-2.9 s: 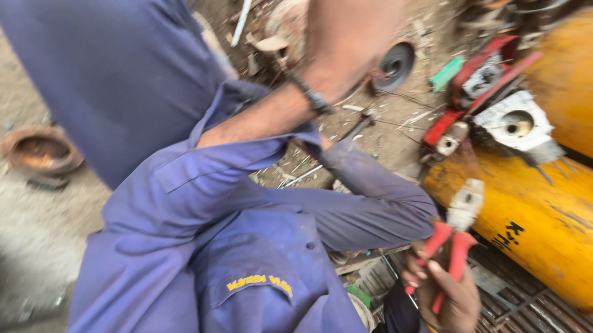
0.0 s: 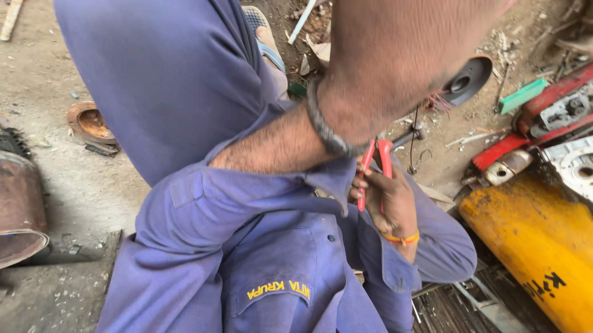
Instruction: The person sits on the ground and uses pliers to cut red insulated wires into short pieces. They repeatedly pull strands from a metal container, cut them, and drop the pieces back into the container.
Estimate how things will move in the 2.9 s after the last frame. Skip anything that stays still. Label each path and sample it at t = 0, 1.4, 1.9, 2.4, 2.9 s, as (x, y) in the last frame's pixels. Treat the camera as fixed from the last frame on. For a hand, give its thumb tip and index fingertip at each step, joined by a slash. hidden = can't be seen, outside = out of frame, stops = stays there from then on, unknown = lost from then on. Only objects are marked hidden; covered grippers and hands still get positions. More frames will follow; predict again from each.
red-handled pliers: (378, 153) (402, 205) (520, 261) (419, 186) (432, 207)
bundle of red wires: hidden hidden (508, 62) (534, 67) (541, 79)
left hand: (493, 18)/(465, 2) (482, 33)/(454, 33) (524, 119)/(487, 110) (522, 123)/(481, 105) (527, 133)/(500, 96)
right hand: (367, 172)/(363, 156) (394, 237)/(391, 207) (467, 276)/(500, 246) (389, 216)/(417, 182) (376, 229)/(392, 228)

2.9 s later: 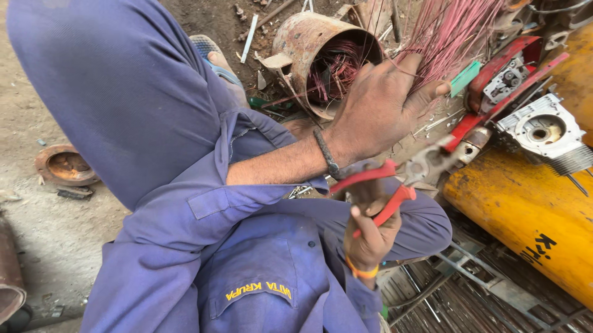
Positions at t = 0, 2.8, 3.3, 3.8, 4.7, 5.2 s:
red-handled pliers: (398, 179) (349, 160) (365, 193) (538, 281) (381, 168) (356, 148)
bundle of red wires: (445, 44) hidden hidden hidden (402, 24) hidden
right hand: (354, 212)/(367, 207) (343, 170)/(332, 148) (359, 232)/(354, 213) (488, 313)/(524, 274) (353, 208)/(357, 171) (347, 179)/(342, 149)

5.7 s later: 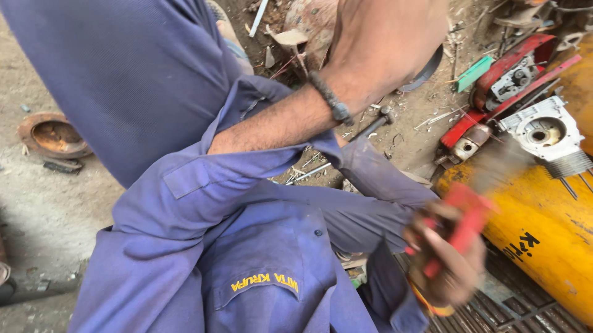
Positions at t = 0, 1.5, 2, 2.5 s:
red-handled pliers: (468, 208) (344, 141) (343, 131) (348, 134)
right hand: (434, 239)/(438, 211) (339, 172)/(329, 143) (338, 155)/(330, 133) (344, 163)/(347, 147)

